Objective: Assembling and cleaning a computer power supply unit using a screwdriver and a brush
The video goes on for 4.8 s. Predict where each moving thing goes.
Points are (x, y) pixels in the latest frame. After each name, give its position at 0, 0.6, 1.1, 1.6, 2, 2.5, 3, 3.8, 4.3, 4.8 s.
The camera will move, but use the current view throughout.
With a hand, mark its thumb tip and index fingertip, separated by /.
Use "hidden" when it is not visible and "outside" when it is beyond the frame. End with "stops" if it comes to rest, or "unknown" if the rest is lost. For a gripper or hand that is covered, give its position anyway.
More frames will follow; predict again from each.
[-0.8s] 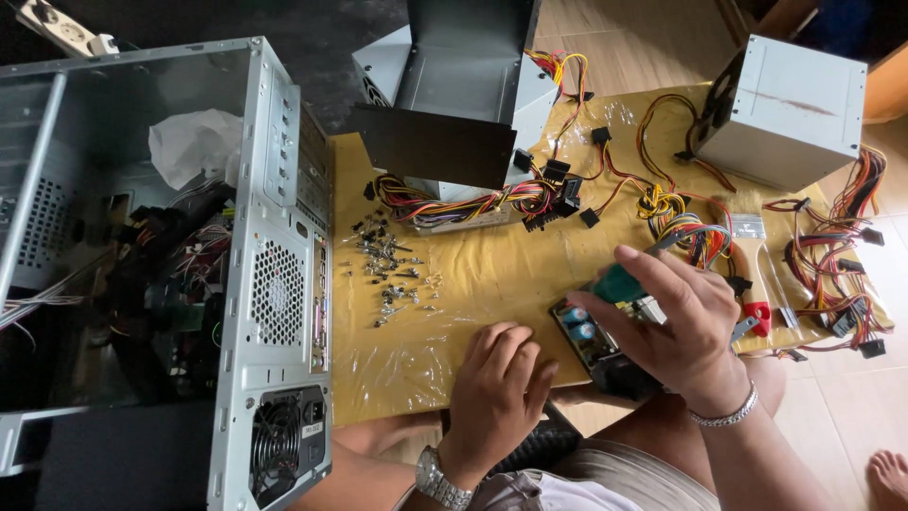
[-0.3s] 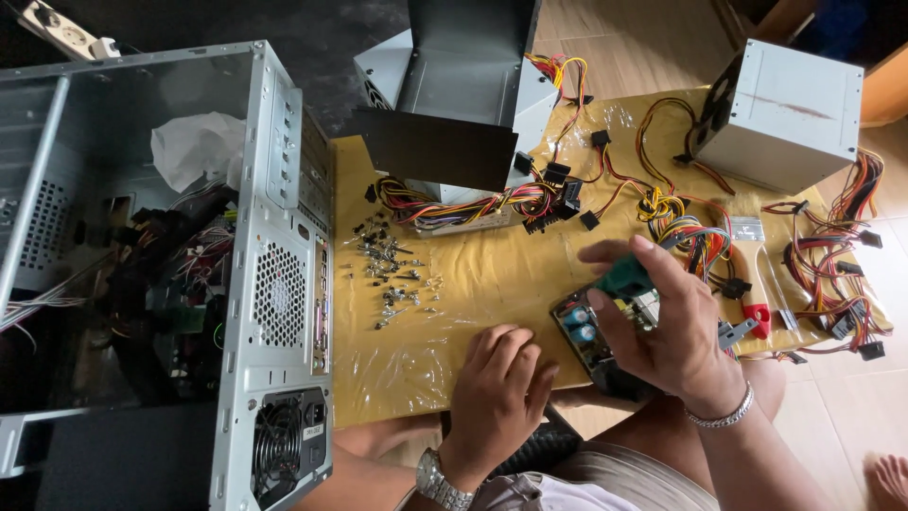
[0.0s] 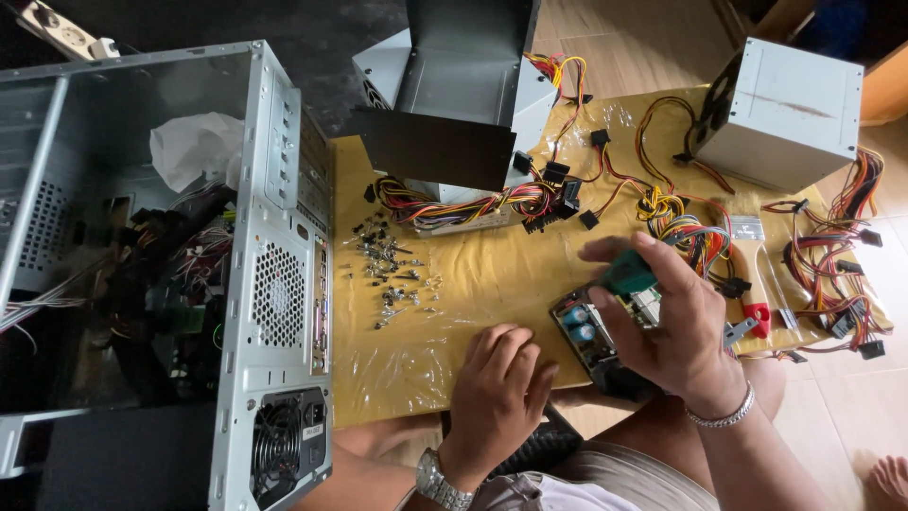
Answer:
green-handled screwdriver: (626, 275) (620, 279) (613, 283) (615, 282) (865, 292) (717, 266) (715, 265) (722, 269) stops
open black power supply unit with circuit board and wires: (604, 335) (604, 335) (604, 335) (616, 348) (583, 342) (572, 342) (622, 322) (657, 326) (633, 330) (636, 332)
left hand: (557, 360)/(536, 353) (557, 362)/(537, 354) (622, 398)/(536, 292) (637, 406)/(571, 306) (561, 417)/(501, 309) (534, 411)/(487, 309) (588, 383)/(506, 281) (638, 293)/(628, 269) (627, 287)/(615, 274) (631, 286)/(620, 276)
right hand: (595, 292)/(640, 241) (588, 298)/(627, 245) (586, 303)/(624, 255) (608, 298)/(650, 250) (875, 291)/outside (740, 274)/(752, 278) (744, 270)/(753, 278) (696, 295)/(702, 261) (654, 272)/(653, 244) (659, 270)/(653, 244)

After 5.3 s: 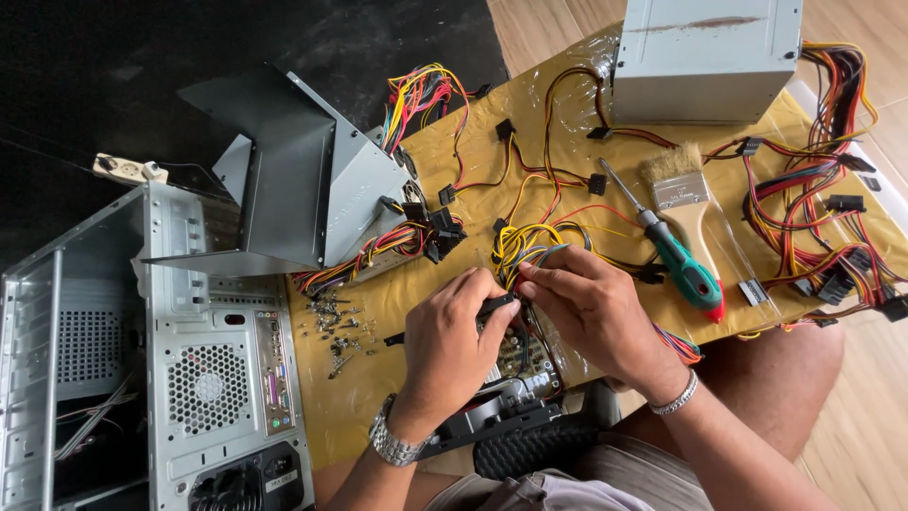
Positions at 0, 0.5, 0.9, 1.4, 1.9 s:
open black power supply unit with circuit board and wires: (505, 369) (505, 368) (504, 372) (477, 375) (446, 383)
left hand: (514, 303)/(495, 303) (514, 307)/(495, 306) (517, 316)/(496, 308) (433, 372)/(435, 342) (464, 449)/(391, 371)

